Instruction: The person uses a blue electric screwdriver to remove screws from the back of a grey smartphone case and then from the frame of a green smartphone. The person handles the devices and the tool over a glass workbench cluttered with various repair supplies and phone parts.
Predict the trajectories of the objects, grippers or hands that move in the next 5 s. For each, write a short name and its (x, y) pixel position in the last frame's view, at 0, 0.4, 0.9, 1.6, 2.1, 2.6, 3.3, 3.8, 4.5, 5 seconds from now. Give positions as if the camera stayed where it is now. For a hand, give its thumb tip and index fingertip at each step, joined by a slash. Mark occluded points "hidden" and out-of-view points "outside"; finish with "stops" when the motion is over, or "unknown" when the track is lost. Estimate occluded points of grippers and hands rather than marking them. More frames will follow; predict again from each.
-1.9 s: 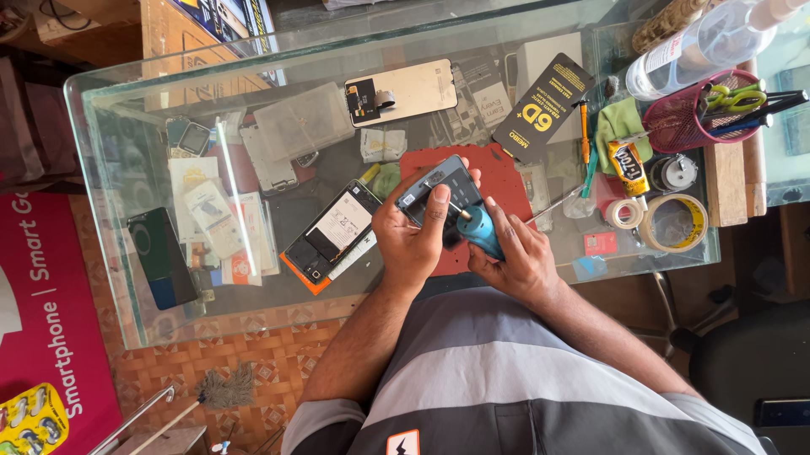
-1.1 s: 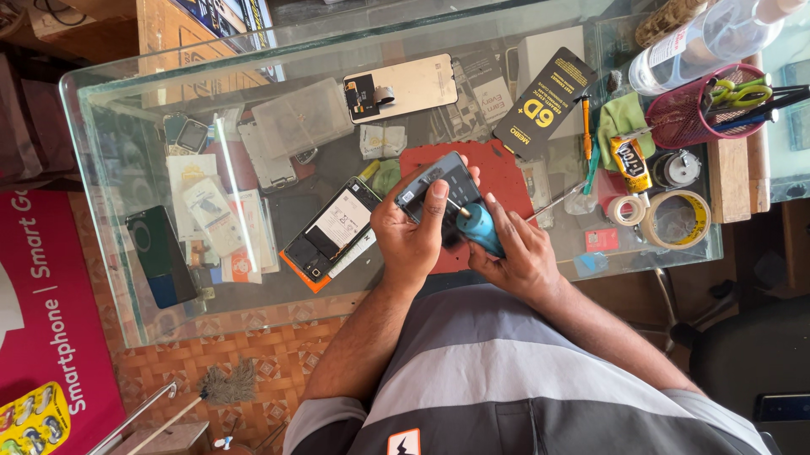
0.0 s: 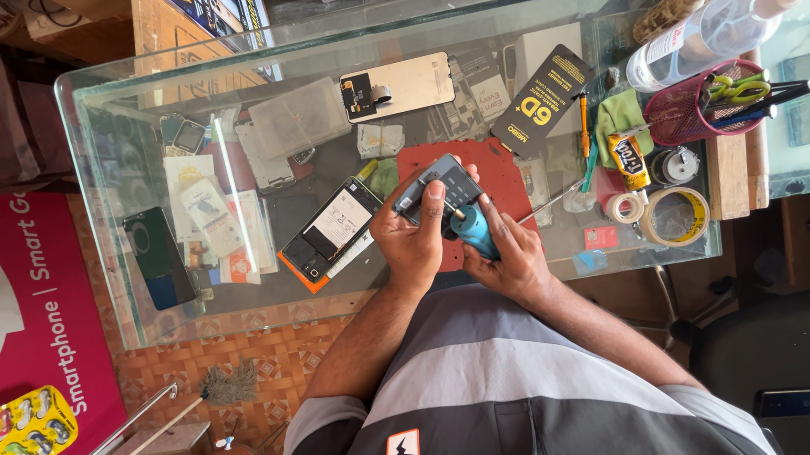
blue electric screwdriver: (475, 231) (474, 229) (477, 226) (479, 224) (481, 223) (479, 222) (474, 221) (488, 216) (477, 225) (472, 228)
grey smartphone back case: (438, 193) (436, 193) (437, 194) (437, 192) (433, 191) (431, 193) (447, 179) (443, 203) (480, 153) (479, 149)
left hand: (438, 185)/(444, 163) (437, 185)/(443, 160) (439, 187)/(441, 163) (441, 186)/(430, 156) (439, 182)/(430, 151) (436, 180)/(427, 155) (436, 174)/(434, 150) (422, 183)/(426, 160) (431, 177)/(441, 166) (434, 179)/(446, 166)
right hand: (470, 245)/(486, 195) (470, 244)/(487, 196) (473, 241)/(492, 193) (475, 240)/(492, 191) (478, 239)/(491, 192) (476, 237)/(492, 194) (470, 237)/(491, 190) (489, 235)/(495, 184) (474, 238)/(493, 195) (466, 245)/(485, 199)

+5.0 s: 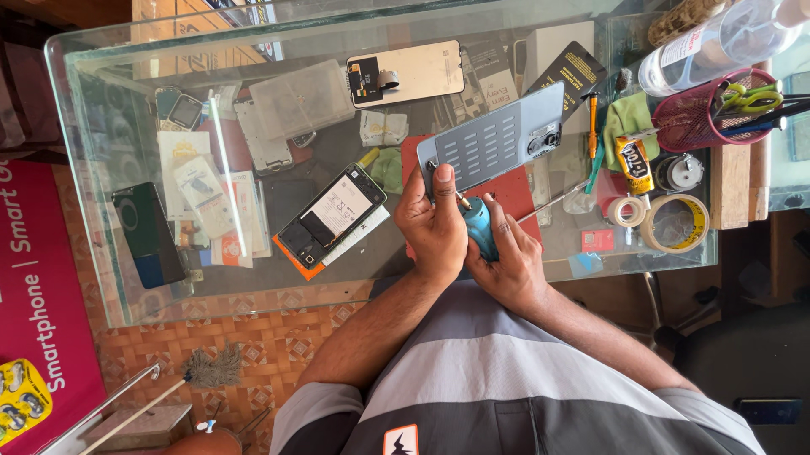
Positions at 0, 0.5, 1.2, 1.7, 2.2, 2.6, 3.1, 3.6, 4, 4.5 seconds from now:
blue electric screwdriver: (477, 222) (475, 222) (478, 223) (479, 223) (481, 223) (473, 228) (472, 228) (479, 220) (498, 218) (488, 223)
grey smartphone back case: (491, 142) (486, 143) (488, 161) (491, 164) (491, 161) (492, 163) (492, 161) (490, 164) (485, 159) (497, 114)
left hand: (443, 170)/(455, 157) (441, 168)/(452, 160) (437, 174)/(444, 157) (438, 176)/(443, 157) (439, 176)/(447, 164) (433, 176)/(443, 163) (434, 181)/(441, 162) (430, 178)/(435, 160) (434, 183)/(437, 141) (438, 172)/(424, 135)
right hand: (469, 239)/(492, 193) (466, 239)/(487, 194) (474, 238)/(492, 195) (476, 239)/(490, 195) (477, 239)/(491, 194) (470, 245)/(485, 197) (467, 247)/(483, 197) (480, 240)/(491, 194) (499, 240)/(500, 191) (486, 240)/(498, 195)

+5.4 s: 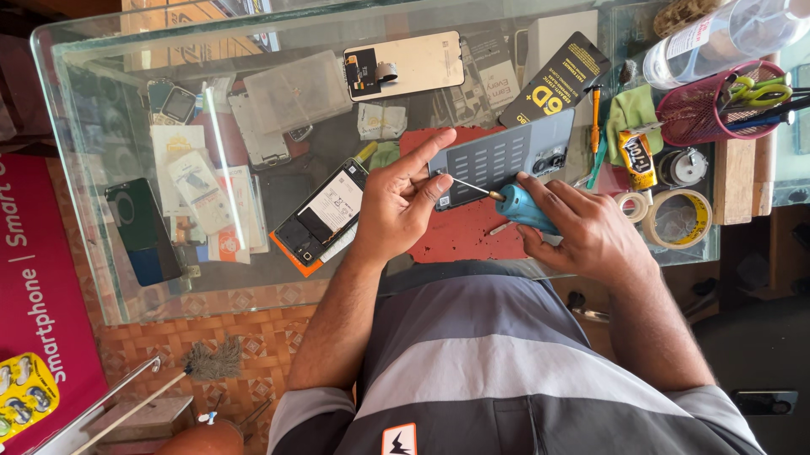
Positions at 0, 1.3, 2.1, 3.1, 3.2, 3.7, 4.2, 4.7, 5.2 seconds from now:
blue electric screwdriver: (520, 209) (484, 230) (489, 231) (490, 233) (489, 233) (488, 233) (492, 228) stops
grey smartphone back case: (501, 159) (489, 97) (499, 108) (512, 115) (512, 117) (519, 122) (520, 138) (516, 139) (507, 128)
left hand: (450, 181)/(448, 131) (423, 178)/(410, 140) (441, 183)/(420, 138) (444, 187)/(425, 140) (447, 187)/(424, 138) (448, 180)/(431, 142) (444, 177)/(426, 145) (447, 171)/(431, 139) (444, 174)/(427, 134)
right hand: (526, 227)/(525, 171) (484, 250)/(491, 205) (491, 252)/(494, 205) (492, 253)/(495, 205) (490, 253)/(494, 207) (488, 251)/(496, 207) stops

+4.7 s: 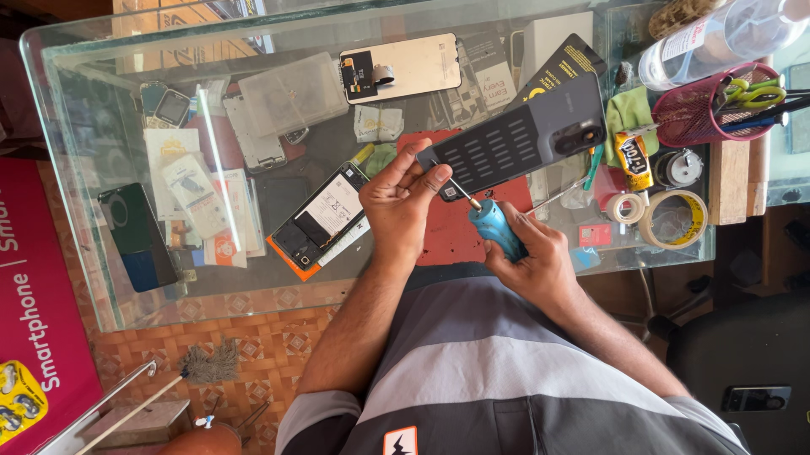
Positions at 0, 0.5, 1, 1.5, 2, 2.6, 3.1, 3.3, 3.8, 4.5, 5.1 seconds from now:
blue electric screwdriver: (492, 224) (491, 225) (494, 226) (508, 221) (519, 221) (499, 236) (503, 236) (496, 237) (481, 247) (486, 237) (508, 231)
grey smartphone back case: (515, 138) (506, 127) (509, 122) (453, 131) (468, 169) (379, 132) (383, 133) (379, 113) (358, 103) (375, 102) (385, 108)
left hand: (446, 171)/(429, 138) (443, 173)/(426, 133) (443, 175)/(426, 135) (415, 159)/(403, 133) (435, 187)/(423, 155) (444, 185)/(443, 133) (450, 186)/(458, 146) (435, 177)/(394, 117) (411, 166)/(358, 108) (426, 170)/(375, 110) (433, 183)/(378, 115)
right hand: (491, 243)/(496, 202) (492, 246)/(496, 203) (494, 246)/(500, 202) (523, 226)/(493, 213) (532, 233)/(505, 210) (500, 256)/(500, 210) (507, 255)/(509, 209) (504, 260)/(490, 223) (513, 286)/(471, 241) (491, 255)/(479, 237) (512, 252)/(510, 210)

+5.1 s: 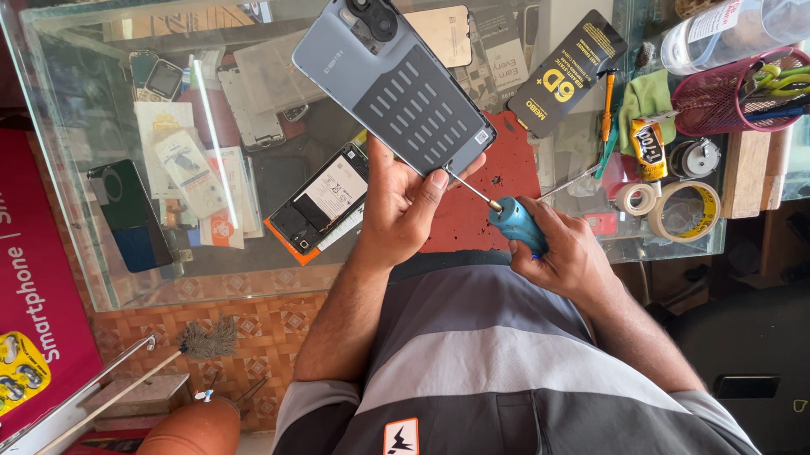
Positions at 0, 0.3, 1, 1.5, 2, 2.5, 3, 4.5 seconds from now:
blue electric screwdriver: (515, 222) (515, 224) (515, 225) (507, 224) (504, 226) (500, 231) (501, 225) (518, 249)
grey smartphone back case: (391, 88) (392, 88) (392, 90) (363, 122) (362, 135) (351, 141) (368, 138) (469, 131)
left hand: (440, 171)/(384, 96) (439, 172)/(383, 96) (436, 177)/(380, 96) (442, 168)/(391, 129) (448, 175)/(398, 131) (445, 173)/(381, 132) (453, 172)/(402, 134) (449, 250)/(454, 233)
right hand: (518, 244)/(518, 200) (518, 245)/(517, 201) (522, 249)/(518, 204) (506, 244)/(515, 199) (501, 248)/(510, 201) (499, 252)/(505, 208) (498, 247)/(509, 203) (509, 267)/(501, 232)

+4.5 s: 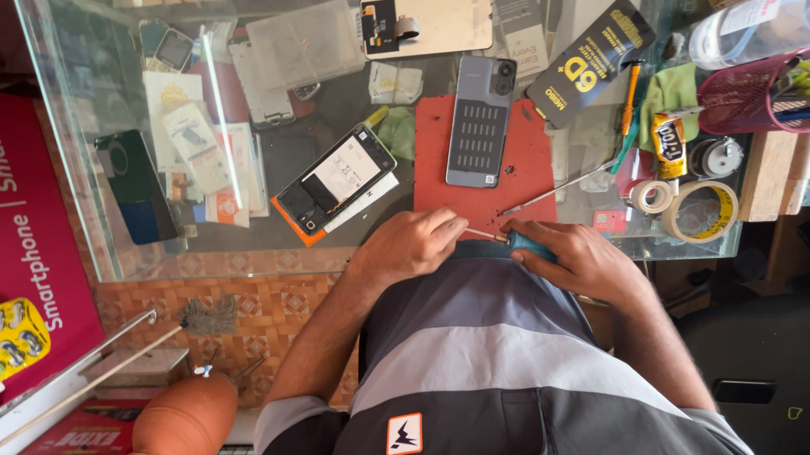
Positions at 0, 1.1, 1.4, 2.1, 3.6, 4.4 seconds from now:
blue electric screwdriver: (525, 243) (500, 262) (504, 248) (546, 167) (561, 190) (563, 184)
opened green smartphone: (334, 179) (334, 179) (334, 179) (334, 179) (414, 202) (410, 198)
left hand: (454, 240)/(461, 223) (424, 252)/(420, 244) (423, 232)/(416, 223) (382, 168)/(322, 97) (449, 166)/(456, 140) (454, 176)/(460, 161)
right hand: (515, 260)/(509, 225) (501, 286)/(494, 239) (504, 275)/(502, 227) (542, 182)/(543, 137) (562, 213)/(578, 145) (557, 198)/(577, 144)

